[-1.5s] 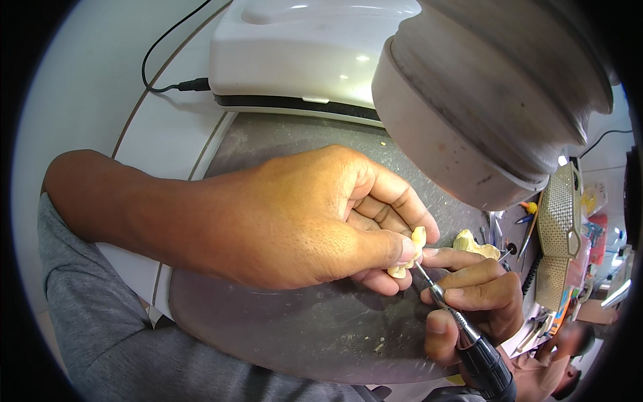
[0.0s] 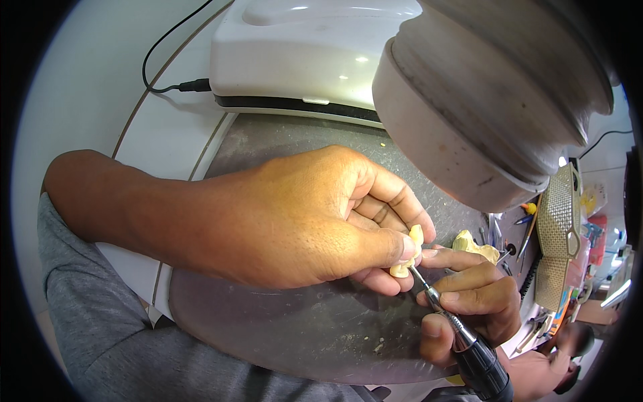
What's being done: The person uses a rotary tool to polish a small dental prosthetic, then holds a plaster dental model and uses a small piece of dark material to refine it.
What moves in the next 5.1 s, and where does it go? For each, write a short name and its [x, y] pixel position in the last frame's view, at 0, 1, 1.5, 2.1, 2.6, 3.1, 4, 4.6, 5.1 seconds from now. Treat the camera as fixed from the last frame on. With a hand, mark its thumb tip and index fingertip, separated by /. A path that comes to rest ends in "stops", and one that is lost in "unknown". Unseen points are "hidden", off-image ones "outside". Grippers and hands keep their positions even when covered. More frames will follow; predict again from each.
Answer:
black and silver rotary handpiece: [465, 342] [477, 347] [464, 342] [460, 338] [458, 342] [459, 341] [458, 341] [476, 329] [482, 328]
right hand: [405, 322]/[446, 297] [415, 319]/[455, 292] [405, 318]/[445, 298] [397, 315]/[440, 294] [398, 315]/[438, 298] [400, 314]/[441, 296] [398, 315]/[436, 295] [416, 312]/[449, 285] [421, 308]/[451, 282]

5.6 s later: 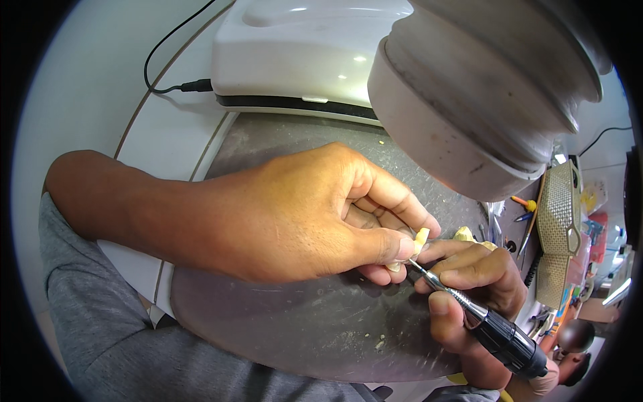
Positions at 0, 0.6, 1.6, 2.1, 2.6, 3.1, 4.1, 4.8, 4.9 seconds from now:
black and silver rotary handpiece: [480, 319] [480, 319] [487, 324] [501, 322] [481, 309] [488, 310] [494, 337] [486, 331] [486, 331]
small ivory dental bridge: [414, 249] [413, 248] [413, 250] [418, 249] [425, 249] [429, 256] [430, 250] stops
left hand: [415, 246]/[417, 235] [413, 246]/[417, 232] [415, 244]/[418, 235] [415, 242]/[428, 231] [416, 264]/[428, 234] [405, 281]/[427, 245] [426, 253]/[437, 225] stops
right hand: [427, 305]/[451, 281] [427, 302]/[449, 278] [433, 308]/[463, 277] [474, 310]/[491, 276] [412, 275]/[455, 257] [426, 267]/[465, 260] [438, 318]/[481, 285] [437, 318]/[471, 286] [438, 318]/[471, 286]

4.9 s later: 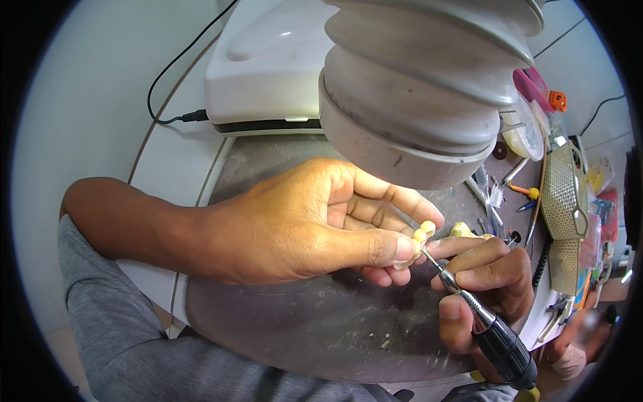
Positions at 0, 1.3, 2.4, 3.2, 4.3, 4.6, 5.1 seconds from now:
black and silver rotary handpiece: [485, 323] [481, 324] [482, 321] [493, 320] [486, 319] [482, 324] [554, 345]
small ivory dental bridge: [418, 244] [415, 245] [413, 246] [413, 244] [416, 253] [410, 254] [405, 230]
left hand: [412, 246]/[427, 224] [408, 242]/[424, 224] [405, 244]/[423, 222] [405, 243]/[423, 220] [412, 272]/[418, 236] [405, 273]/[408, 241] [411, 236]/[411, 222]
right hand: [435, 313]/[466, 279] [421, 309]/[457, 280] [427, 310]/[459, 277] [442, 312]/[473, 277] [414, 271]/[453, 268] [413, 272]/[447, 269] [544, 307]/[515, 292]

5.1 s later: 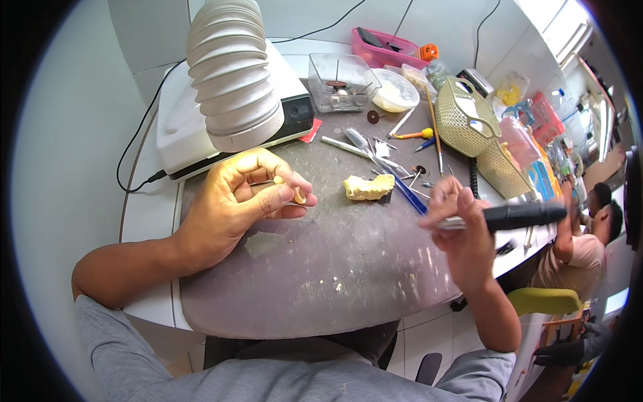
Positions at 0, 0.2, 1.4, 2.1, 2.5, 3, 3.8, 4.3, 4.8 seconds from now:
black and silver rotary handpiece: [492, 218] [504, 205] [437, 184] stops
small ivory dental bridge: [289, 189] [290, 196] [323, 196] [321, 198] [325, 207] [329, 208] [327, 213] [328, 214] [329, 220]
yellow plaster dental model: [369, 187] [369, 187] [384, 212] [359, 209] [356, 214] [350, 214] [345, 219] [347, 219] [351, 227]
left hand: [293, 190]/[293, 184] [297, 200]/[309, 176] [321, 205]/[327, 187] [319, 209]/[326, 189] [323, 216]/[330, 195] [323, 222]/[323, 199] [317, 212]/[317, 202] [318, 211]/[320, 195] [322, 223]/[323, 207]
right hand: [457, 197]/[428, 204] [479, 221]/[476, 221] [389, 219]/[376, 189] [349, 211]/[346, 166] [344, 222]/[345, 167] [339, 236]/[341, 168] [337, 234]/[337, 175] [339, 231]/[336, 178] [335, 251]/[349, 185]

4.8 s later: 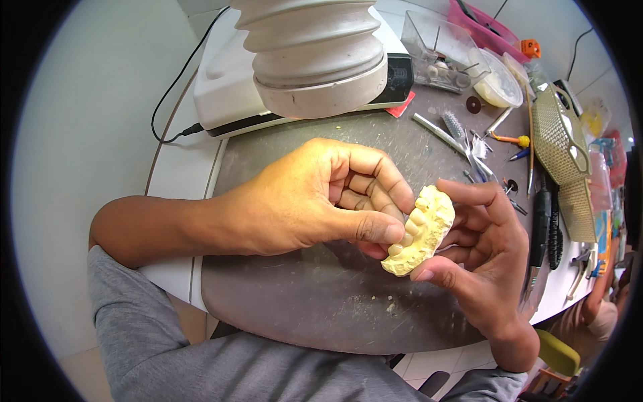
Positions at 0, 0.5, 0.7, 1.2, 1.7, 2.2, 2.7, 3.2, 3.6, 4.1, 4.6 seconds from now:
small ivory dental bridge: [410, 230] [410, 232] [410, 232] [412, 232] [411, 225] [394, 219] [399, 229] [399, 221] [397, 222] [402, 232] [405, 231]
yellow plaster dental model: [423, 232] [424, 236] [425, 236] [428, 233] [426, 228] [407, 225] [403, 239] [404, 232] [401, 233] [402, 240] [404, 241]
small dark square sheet: hidden hidden hidden hidden hidden hidden [465, 202] [461, 198] [474, 227] [436, 263] [432, 261]
left hand: [403, 236]/[407, 211] [399, 239]/[404, 214] [400, 238]/[405, 214] [399, 239]/[409, 210] [396, 238]/[409, 205] [388, 255]/[400, 206] [389, 251]/[407, 220] [383, 242]/[394, 218] [385, 248]/[398, 219] [394, 254]/[397, 232] [402, 239]/[394, 228]
right hand: [408, 276]/[439, 186] [408, 282]/[442, 191] [408, 283]/[443, 193] [406, 292]/[451, 194] [404, 278]/[446, 189] [422, 243]/[458, 194] [481, 216]/[489, 195] [476, 215]/[478, 205] [481, 242]/[487, 229] [448, 281]/[445, 263] [446, 278]/[445, 261]

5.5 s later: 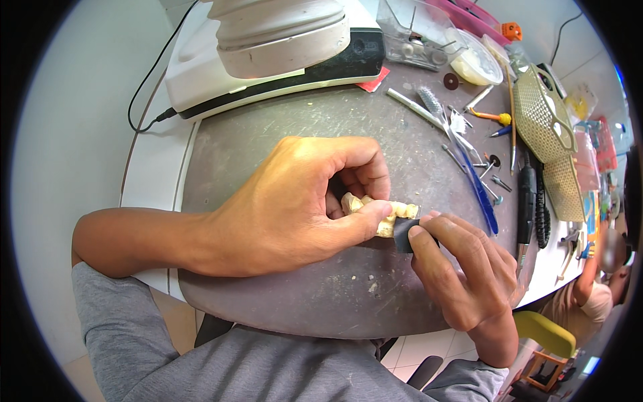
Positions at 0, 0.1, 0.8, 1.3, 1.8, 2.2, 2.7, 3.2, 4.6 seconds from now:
small dark square sheet: [406, 235] [403, 236] [408, 236] [403, 237] [409, 253] [435, 251] [408, 231] [406, 229] [395, 234]
right hand: [423, 250]/[422, 232] [422, 253]/[420, 232] [424, 253]/[414, 224] [426, 257]/[419, 226] [423, 266]/[415, 244] [438, 267]/[436, 248] [420, 249]/[421, 226] [416, 247]/[415, 221] [418, 245]/[416, 230]

